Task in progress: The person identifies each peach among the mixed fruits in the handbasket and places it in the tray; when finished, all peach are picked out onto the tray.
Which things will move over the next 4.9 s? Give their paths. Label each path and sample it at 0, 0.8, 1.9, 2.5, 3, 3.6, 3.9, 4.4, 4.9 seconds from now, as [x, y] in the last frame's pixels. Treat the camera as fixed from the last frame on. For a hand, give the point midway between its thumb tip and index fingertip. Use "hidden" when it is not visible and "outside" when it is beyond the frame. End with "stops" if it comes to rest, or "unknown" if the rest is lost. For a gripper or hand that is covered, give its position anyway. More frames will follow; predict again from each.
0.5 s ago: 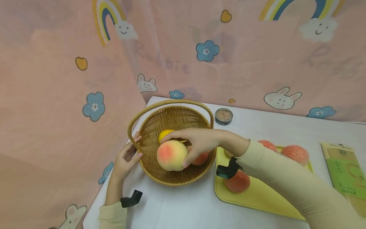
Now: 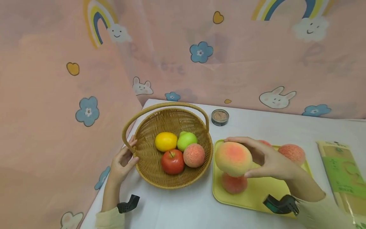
large yellow peach with red blush: [233, 158] [271, 185] [269, 189] stops
right hand: [241, 156] [276, 182] [280, 178] [243, 160] [201, 151] [194, 153] stops

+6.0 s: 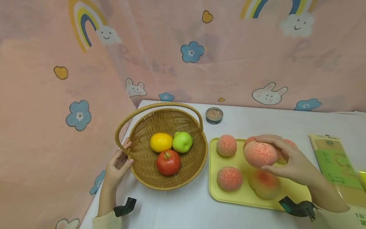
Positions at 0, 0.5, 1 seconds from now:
speckled pink peach: [260, 154] [298, 178] [302, 187]
right hand: [263, 153] [300, 172] [302, 179]

